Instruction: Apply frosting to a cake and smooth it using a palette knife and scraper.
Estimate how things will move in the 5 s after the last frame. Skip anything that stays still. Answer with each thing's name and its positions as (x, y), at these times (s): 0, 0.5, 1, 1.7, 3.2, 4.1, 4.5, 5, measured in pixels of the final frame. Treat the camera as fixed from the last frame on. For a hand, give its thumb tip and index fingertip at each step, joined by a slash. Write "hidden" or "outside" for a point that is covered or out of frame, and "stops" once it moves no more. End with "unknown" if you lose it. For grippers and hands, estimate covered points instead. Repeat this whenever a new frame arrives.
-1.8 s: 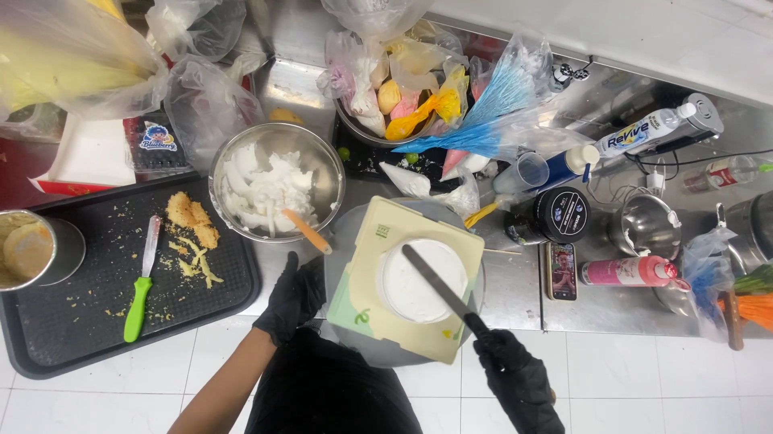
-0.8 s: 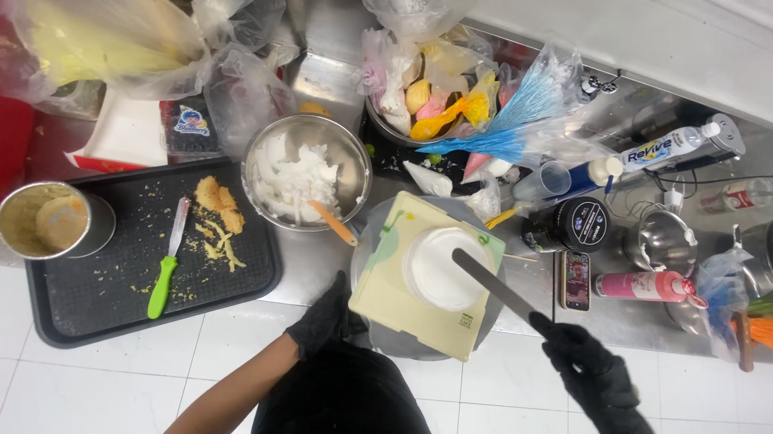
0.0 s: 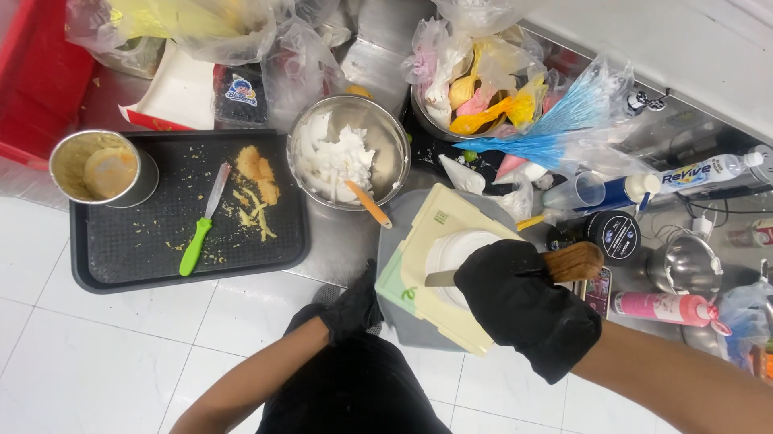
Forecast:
palette knife with wooden handle: (465, 276) (459, 270) (461, 271) (453, 276) (456, 271) (484, 216) (538, 258) (571, 262)
round white frosted cake: (465, 262) (463, 262) (469, 264) (462, 267) (465, 267) (467, 284) (477, 274) (479, 266)
square cream and green cake board: (449, 270) (450, 276) (455, 274) (446, 277) (451, 273) (449, 286) (455, 287) (457, 273)
left hand: (369, 253)/(399, 263) (346, 238)/(383, 243) (348, 231)/(381, 235) (344, 233)/(383, 241) (348, 225)/(390, 235) (393, 306)/(385, 320) (401, 323)/(403, 328) (403, 296)/(404, 313)
right hand: (487, 279)/(495, 262) (495, 259)/(508, 251) (493, 266)/(505, 252) (475, 277)/(490, 257) (472, 270)/(502, 263) (502, 240)/(508, 227) (590, 285)/(569, 269) (608, 315)/(602, 287)

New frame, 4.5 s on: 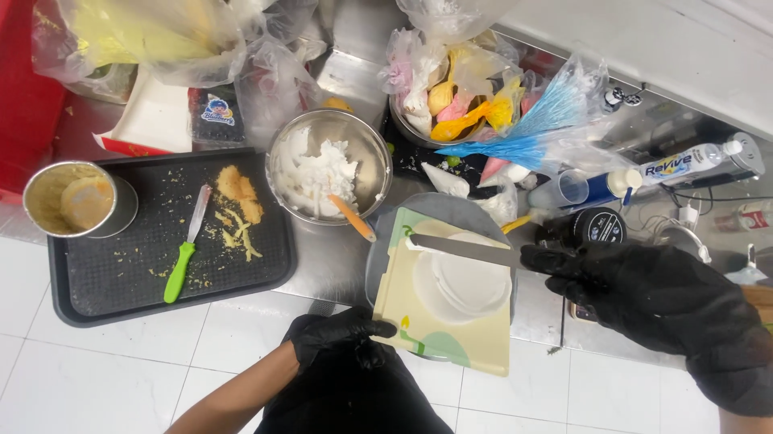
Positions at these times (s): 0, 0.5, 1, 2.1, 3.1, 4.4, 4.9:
palette knife with wooden handle: (522, 258) (558, 259) (502, 355) (514, 342) (517, 336) (457, 256) (454, 264)
round white frosted cake: (466, 276) (468, 268) (441, 281) (450, 264) (455, 249) (473, 241) (473, 244)
square cream and green cake board: (444, 291) (446, 276) (427, 286) (439, 273) (440, 257) (457, 259) (456, 251)
round grey cake turntable: (441, 272) (441, 272) (441, 272) (441, 272) (441, 272) (454, 260) (454, 255)
left hand: (392, 329)/(395, 334) (393, 302)/(396, 319) (380, 322)/(378, 331) (388, 309)/(388, 310) (395, 306)/(393, 304) (364, 252)/(379, 258) (364, 241)/(380, 247)
right hand: (573, 282)/(553, 267) (596, 311)/(589, 283) (482, 353)/(483, 343) (480, 348)/(484, 342) (491, 326)/(497, 330) (473, 260)/(483, 251) (500, 236)/(505, 228)

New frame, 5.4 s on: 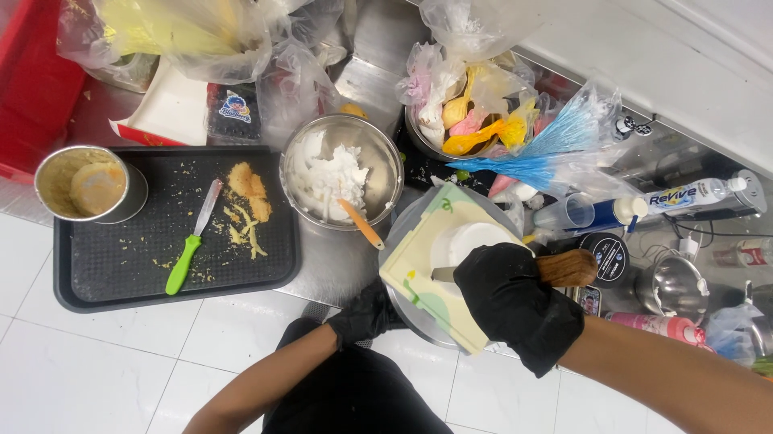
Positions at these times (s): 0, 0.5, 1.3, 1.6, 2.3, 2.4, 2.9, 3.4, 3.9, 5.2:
palette knife with wooden handle: (457, 274) (465, 270) (453, 272) (460, 278) (457, 281) (455, 280) (457, 276) (497, 297) (516, 339) (522, 320)
round white frosted cake: (471, 253) (474, 257) (467, 258) (471, 261) (471, 265) (468, 265) (470, 259) (482, 268) (467, 273) (457, 267)
left hand: (374, 256)/(394, 262) (355, 239)/(380, 243) (353, 244)/(371, 253) (353, 245)/(374, 253) (353, 246)/(381, 250) (355, 245)/(387, 250) (357, 245)/(373, 255) (382, 283)/(400, 288) (365, 252)/(379, 257) (366, 257)/(387, 272)
right hand: (541, 222)/(546, 218) (507, 246)/(513, 243) (493, 255)/(500, 254) (498, 252)/(503, 254) (492, 266)/(507, 260) (490, 263)/(506, 260) (493, 260)/(511, 260) (517, 312)/(514, 295) (532, 379)/(524, 368) (511, 352)/(515, 335)

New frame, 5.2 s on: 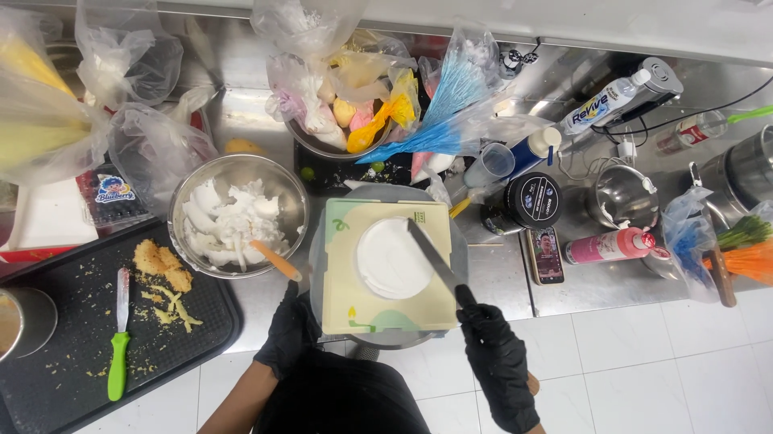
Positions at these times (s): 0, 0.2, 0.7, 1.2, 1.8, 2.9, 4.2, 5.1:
palette knife with wooden handle: (460, 292) (445, 299) (439, 304) (457, 295) (472, 289) (445, 316) (304, 330) (259, 314)
left hand: (295, 283)/(326, 289) (295, 283)/(326, 286) (294, 284)/(319, 296) (286, 274)/(309, 280) (292, 281)/(322, 284) (279, 281)/(312, 286) (243, 294)/(251, 284) (225, 293)/(241, 281)
right hand: (459, 328)/(458, 310) (454, 328)/(460, 318) (450, 329)/(453, 314) (460, 331)/(461, 304) (483, 318)/(481, 307) (458, 342)/(455, 318) (321, 359)/(307, 328) (263, 317)/(248, 314)

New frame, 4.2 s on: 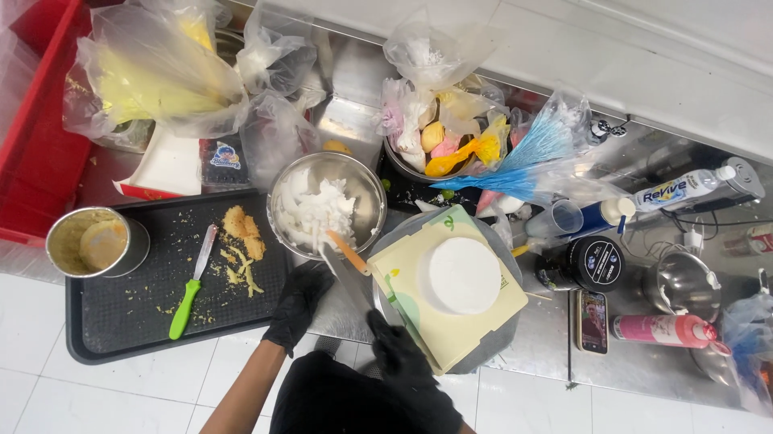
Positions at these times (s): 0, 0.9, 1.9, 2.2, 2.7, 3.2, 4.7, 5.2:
palette knife with wooden handle: (368, 316) (329, 292) (347, 337) (339, 258) (320, 232) (311, 210) (306, 199) (306, 199)
blue frosting piping bag: (507, 183) (507, 183) (507, 183) (507, 183) (507, 183) (507, 183) (507, 171) (526, 154)
left hand: (313, 274)/(321, 267) (299, 268)/(314, 262) (293, 269)/(308, 262) (304, 325)/(337, 321) (307, 287)/(329, 284) (290, 278)/(317, 275) unknown
right hand: (379, 346)/(375, 312) (338, 294)/(324, 288) (355, 386)/(352, 351) (330, 308)/(341, 275) (378, 363)/(364, 357) (474, 371)/(478, 351) (490, 183)/(482, 167) (512, 155)/(505, 152)

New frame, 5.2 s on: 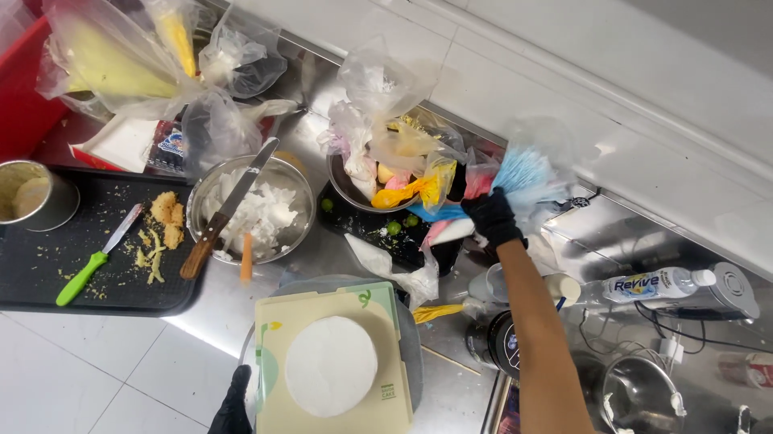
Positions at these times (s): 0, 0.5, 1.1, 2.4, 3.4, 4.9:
blue frosting piping bag: (471, 210) (456, 223) (444, 245) stops
right hand: (471, 209)/(465, 204) (471, 213)/(462, 208) (399, 196)/(400, 199) (476, 409)/(464, 385) outside (320, 357)/(323, 349)

